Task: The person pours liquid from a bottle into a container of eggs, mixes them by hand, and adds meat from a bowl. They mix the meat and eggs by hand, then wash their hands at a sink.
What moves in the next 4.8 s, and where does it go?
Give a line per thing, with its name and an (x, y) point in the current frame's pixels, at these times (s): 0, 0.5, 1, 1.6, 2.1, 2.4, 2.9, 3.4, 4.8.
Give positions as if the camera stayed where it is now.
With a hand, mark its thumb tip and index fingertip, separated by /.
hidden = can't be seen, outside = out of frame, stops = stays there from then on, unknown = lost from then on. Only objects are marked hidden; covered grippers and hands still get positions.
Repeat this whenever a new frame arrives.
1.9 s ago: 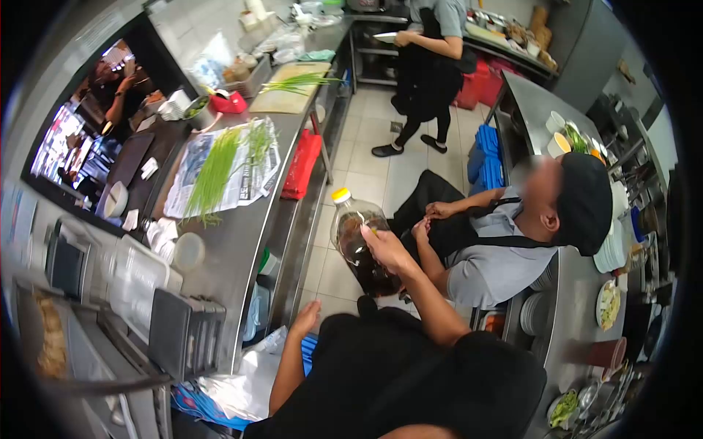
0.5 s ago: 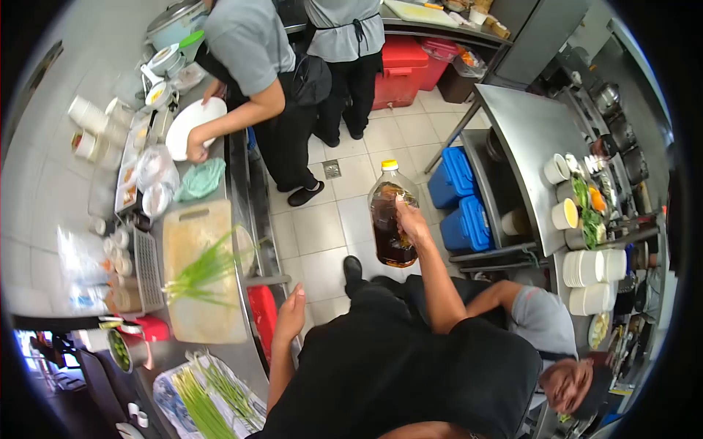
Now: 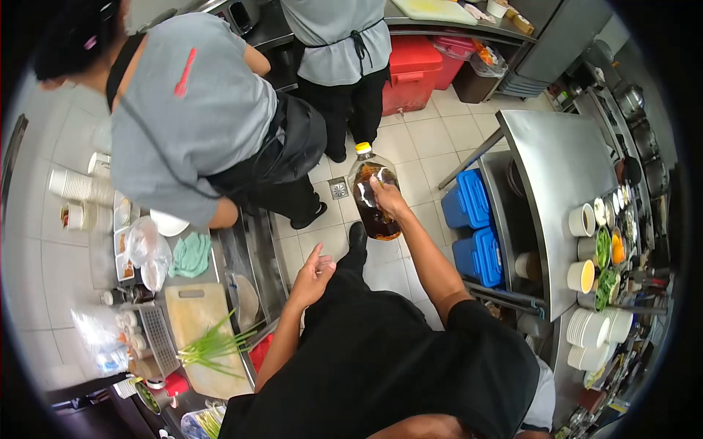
plastic bottle of dark liquid with yellow cap: (375, 194) (346, 134) (329, 111) (358, 131) (316, 108) (301, 95) (283, 76) hidden (277, 58)
white dish of roast pork belly: hidden hidden hidden hidden (271, 8) (271, 8) (271, 8) (271, 8) (323, 36)
left hand: (333, 267)/(321, 247) (320, 176)/(325, 183) (337, 173)/(334, 169) (338, 35)/(308, 36) (344, 53)/(335, 50) (312, 159)/(309, 160) (352, 224)/(358, 224) (335, 214)/(340, 217) (299, 62)/(295, 62)
right hand: (371, 179)/(375, 195) (339, 126)/(344, 139) (323, 113)/(332, 120) (344, 126)/(349, 132) (314, 106)/(327, 113) (293, 85)/(301, 94) (273, 69)/(279, 70) (297, 34)/(289, 35) (346, 47)/(333, 59)

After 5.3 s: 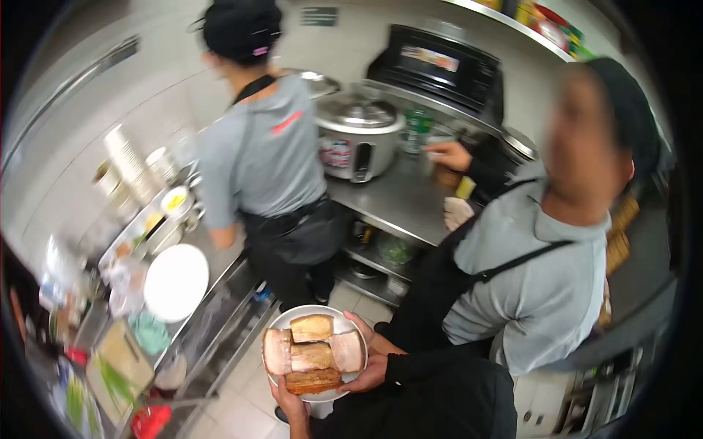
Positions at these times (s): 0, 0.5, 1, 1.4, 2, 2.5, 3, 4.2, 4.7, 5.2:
white dish of roast pork belly: (314, 352) outside hidden hidden hidden hidden hidden hidden hidden hidden
left hand: (281, 376)/(275, 363) outside unknown
right hand: (345, 372)/(329, 378) (202, 415)/(202, 425) outside unknown

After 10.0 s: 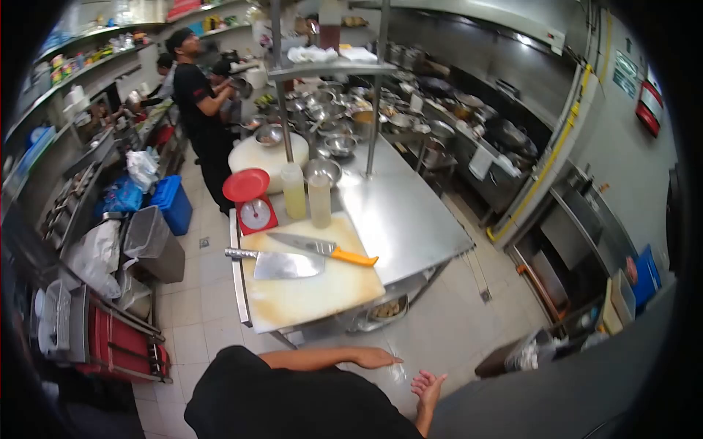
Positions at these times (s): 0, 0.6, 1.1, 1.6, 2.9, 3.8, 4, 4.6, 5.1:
clear plastic tub of eggs: (622, 296) (622, 296) (622, 296) (622, 296) (622, 296) (622, 298) (620, 301) (607, 326) (609, 321)
left hand: (393, 363)/(402, 362) (459, 310)/(463, 300) (502, 279)/(499, 267) (548, 253)/(546, 248) (579, 252)/(577, 254) (624, 266)/(621, 269) (621, 271)/(618, 272) (619, 275)/(615, 277) (620, 286)/(617, 294)
right hand: (446, 374)/(421, 374) (502, 279)/(484, 285) (551, 262)/(533, 261) (591, 247)/(581, 248) (620, 299)/(622, 306) (617, 288)/(620, 294) (614, 289)/(617, 296) (615, 303)/(618, 309) (612, 300)/(611, 307)

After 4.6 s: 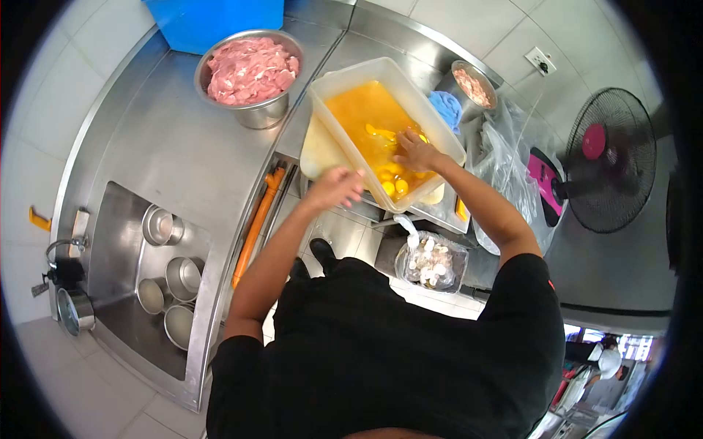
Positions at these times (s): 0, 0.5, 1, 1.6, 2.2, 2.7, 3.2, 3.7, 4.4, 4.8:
clear plastic tub of eggs: (383, 132) (383, 134) (364, 150) (303, 190) (165, 211) (149, 167) (165, 157) (145, 163) stops
left hand: (362, 173)/(359, 184) (358, 138)/(360, 136) (343, 175)/(348, 166) (287, 249)/(294, 237) (175, 260)/(174, 251) (146, 202)/(145, 199) (125, 232)/(140, 231) (116, 217)/(121, 223) (125, 214)/(131, 223) (125, 213)/(131, 221)
right hand: (397, 155)/(401, 132) (391, 168)/(389, 154) (383, 195)/(384, 176) (333, 242)/(325, 217) (205, 229)/(197, 212) (164, 164)/(163, 145) (172, 157)/(171, 154) (134, 190)/(128, 179) (151, 148)/(147, 132) (138, 177)/(131, 171)

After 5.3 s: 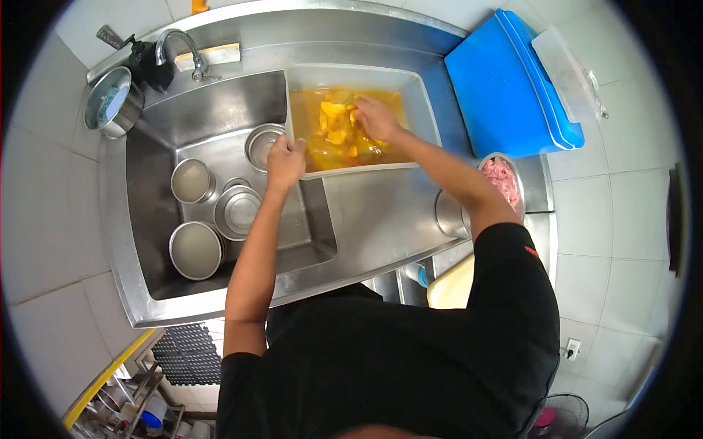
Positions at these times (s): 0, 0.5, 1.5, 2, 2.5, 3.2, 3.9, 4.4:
left hand: (302, 141)/(294, 153) (302, 141)/(295, 150) (299, 141)/(299, 139) (297, 142)/(295, 144) (301, 140)/(300, 139) (299, 139)/(295, 143) (305, 138)/(302, 139) (303, 137)/(300, 137)
right hand: (358, 114)/(354, 99) (369, 126)/(370, 108) (362, 135)/(359, 109) (368, 115)/(363, 106) (308, 128)/(307, 110) (386, 134)/(391, 113) (334, 112)/(333, 98) (367, 134)/(361, 119)

